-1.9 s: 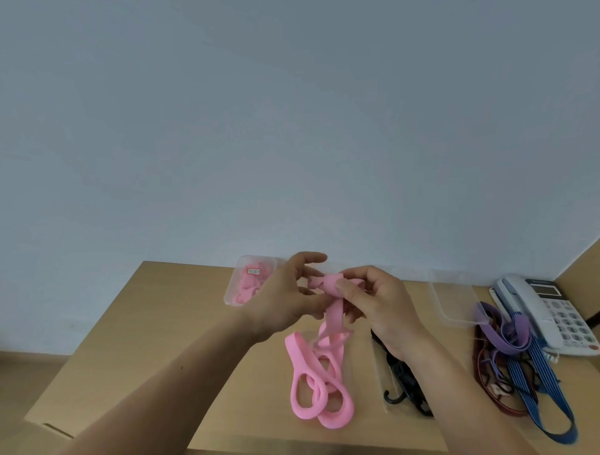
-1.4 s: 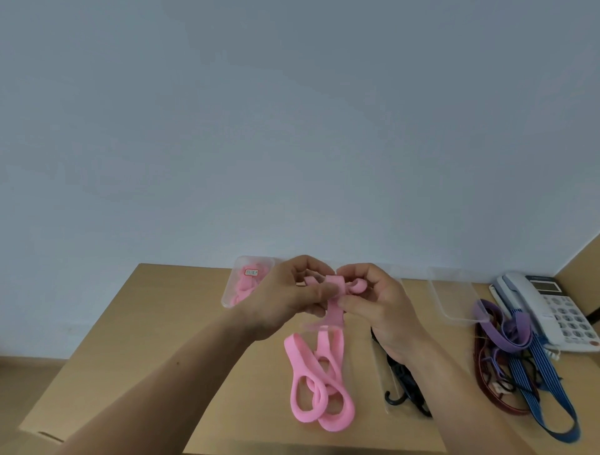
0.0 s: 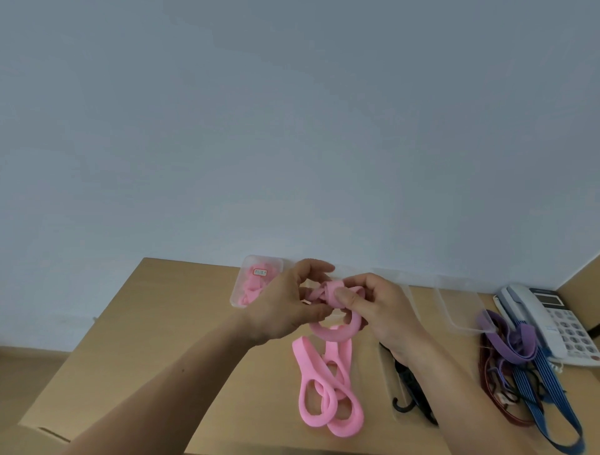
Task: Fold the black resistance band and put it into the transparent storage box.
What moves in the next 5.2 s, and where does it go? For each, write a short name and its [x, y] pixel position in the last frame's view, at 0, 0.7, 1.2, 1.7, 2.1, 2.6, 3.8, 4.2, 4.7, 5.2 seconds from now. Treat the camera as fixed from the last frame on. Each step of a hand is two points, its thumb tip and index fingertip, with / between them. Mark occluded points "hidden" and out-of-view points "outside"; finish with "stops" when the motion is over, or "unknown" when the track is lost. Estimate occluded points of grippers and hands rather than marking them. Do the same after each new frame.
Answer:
pink figure-eight resistance band: [335, 302] [332, 299] [315, 286] [319, 299] [332, 291] [320, 282] [322, 283] stops
pink figure-eight resistance band: [314, 372] [314, 372] [314, 372] [314, 372] [314, 372] [314, 372] [314, 372] [314, 372] [322, 377] [327, 364]
left hand: [330, 311]/[332, 272] [327, 300]/[328, 288] [308, 292]/[307, 275] [309, 292]/[314, 302] [327, 281]/[331, 287] [308, 284]/[307, 274] [310, 284]/[304, 267] [309, 300]/[309, 284] [309, 356]/[314, 341] [315, 360]/[328, 330]
right hand: [336, 290]/[338, 286] [335, 308]/[333, 289] [313, 292]/[317, 279] [317, 308]/[318, 288] [339, 297]/[338, 282] [328, 281]/[328, 277] [334, 295]/[332, 285] [335, 296]/[331, 290] [332, 393]/[337, 396] [340, 340]/[338, 329]

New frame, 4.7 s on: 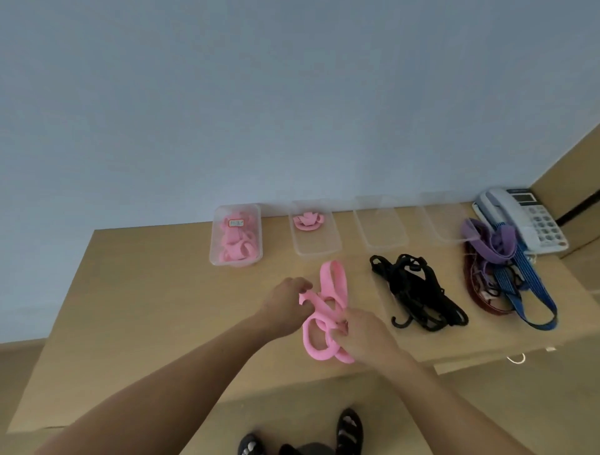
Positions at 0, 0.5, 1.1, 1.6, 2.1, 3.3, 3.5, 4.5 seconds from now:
pink figure-eight resistance band: [322, 314] [327, 305] [351, 284] [369, 275] [357, 274] [350, 254] [356, 244] [356, 236]
left hand: [307, 301]/[309, 284] [316, 307]/[324, 273] [343, 214]/[353, 209] [369, 189]/[370, 218] [357, 211]/[369, 208] [369, 213]/[363, 210] [376, 210]/[368, 194] [362, 212]/[354, 204]
right hand: [335, 329]/[340, 330] [338, 281]/[334, 269] [371, 189]/[365, 231] [380, 193]/[381, 188] [391, 186]/[383, 195] [379, 211]/[379, 212] [393, 196]/[384, 200] [377, 214]/[377, 194]

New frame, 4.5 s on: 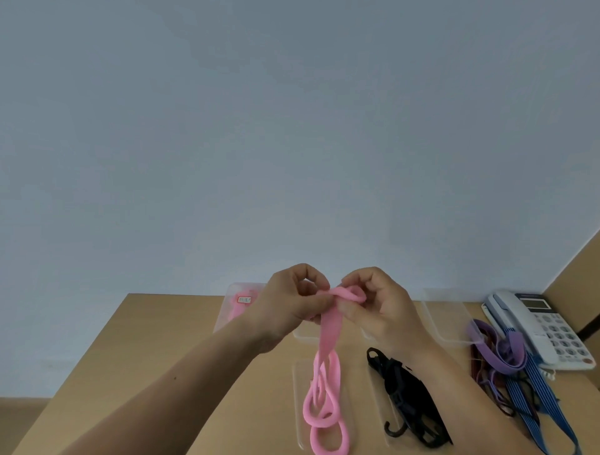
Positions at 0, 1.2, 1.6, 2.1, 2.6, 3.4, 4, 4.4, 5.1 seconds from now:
pink figure-eight resistance band: [331, 321] [331, 319] [335, 327] [334, 333] [330, 318] [329, 328] [343, 327] [341, 327] [334, 332]
left hand: [330, 300]/[323, 293] [335, 301]/[329, 288] [338, 306]/[329, 295] [335, 305]/[332, 302] [322, 308]/[324, 291] [329, 318]/[325, 300] [332, 320]/[332, 306] [333, 305]/[337, 308] [331, 318]/[331, 297]
right hand: [340, 302]/[342, 286] [339, 301]/[340, 283] [335, 296]/[337, 294] [334, 308]/[337, 293] [336, 293]/[334, 294] [334, 320]/[336, 297] [337, 305]/[342, 296] [331, 317]/[341, 295] [337, 290]/[342, 314]

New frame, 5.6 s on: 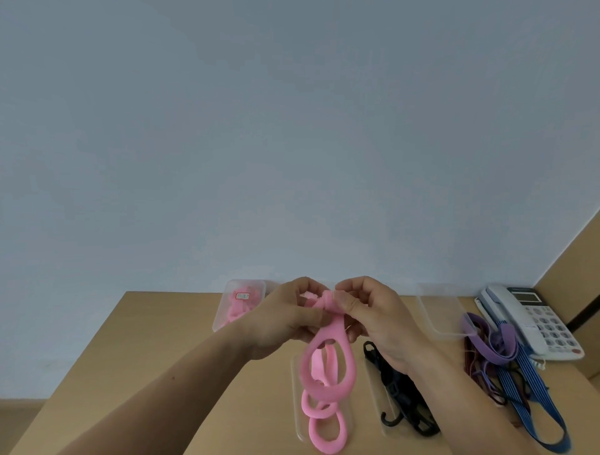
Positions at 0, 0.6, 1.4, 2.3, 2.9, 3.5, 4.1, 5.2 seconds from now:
pink figure-eight resistance band: [331, 324] [330, 311] [330, 312] [334, 304] [343, 297] [332, 299] [320, 300] [290, 301]
left hand: [331, 323]/[328, 302] [333, 315]/[329, 301] [325, 304]/[326, 316] [335, 317]/[330, 291] [328, 297]/[326, 296] [324, 289]/[322, 282] [312, 284]/[323, 305] [285, 291]/[294, 301]
right hand: [331, 295]/[334, 294] [328, 316]/[334, 290] [324, 320]/[331, 293] [338, 303]/[338, 296] [344, 294]/[352, 286] [341, 292]/[341, 290] [339, 304]/[330, 294] [284, 326]/[291, 291]

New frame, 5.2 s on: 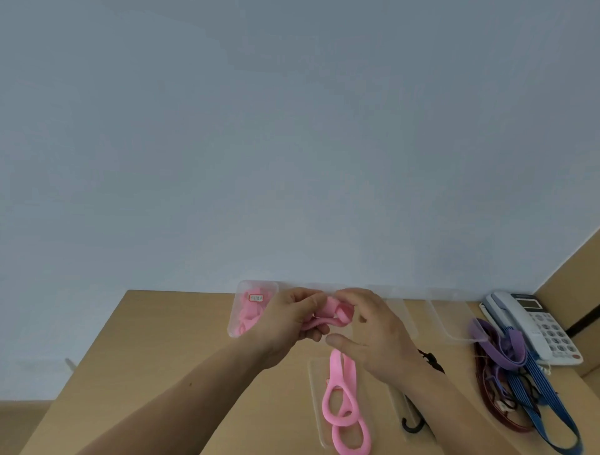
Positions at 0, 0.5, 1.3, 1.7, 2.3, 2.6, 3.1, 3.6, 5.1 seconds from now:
pink figure-eight resistance band: [331, 311] [335, 329] [320, 314] [317, 314] [326, 307] [327, 309] [329, 309] [327, 309] [329, 327]
left hand: [324, 300]/[335, 311] [327, 316]/[333, 330] [308, 320]/[305, 316] [307, 321]/[304, 316] [318, 325]/[316, 315] [319, 331]/[314, 317] [316, 328]/[316, 318] [316, 326]/[316, 314] [314, 400]/[316, 375]
right hand: [327, 337]/[331, 300] [346, 344]/[347, 331] [333, 319]/[325, 307] [334, 324]/[324, 310] [326, 315]/[327, 305] [334, 320]/[337, 315] [330, 306]/[334, 311] [329, 310]/[332, 313] [345, 418]/[342, 409]

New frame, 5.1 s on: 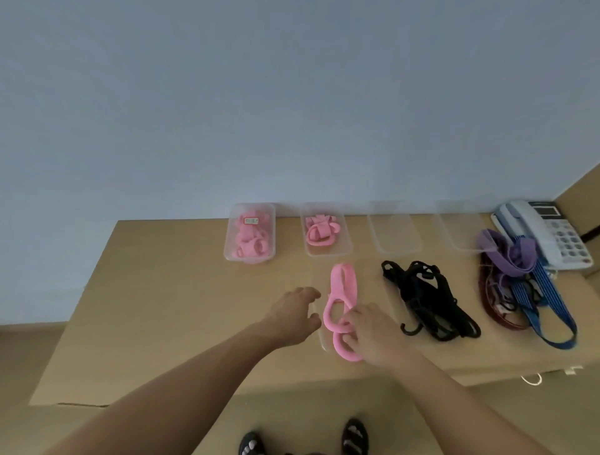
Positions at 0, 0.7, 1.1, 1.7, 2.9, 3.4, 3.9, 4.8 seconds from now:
pink figure-eight resistance band: [342, 305] [369, 295] [386, 285] [391, 265] [381, 263] [374, 232] [390, 241] [389, 243]
left hand: [314, 314]/[317, 292] [370, 234]/[365, 247] [398, 196]/[386, 211] [402, 174]/[393, 205] [383, 199]/[392, 213] [387, 210]/[387, 202] [395, 205]/[394, 224] [412, 206]/[385, 196]
right hand: [345, 327]/[342, 319] [388, 225]/[381, 229] [429, 177]/[415, 200] [406, 194]/[412, 180] [396, 196]/[397, 192] [399, 197]/[396, 193] [401, 201]/[413, 194] [406, 204]/[404, 198]

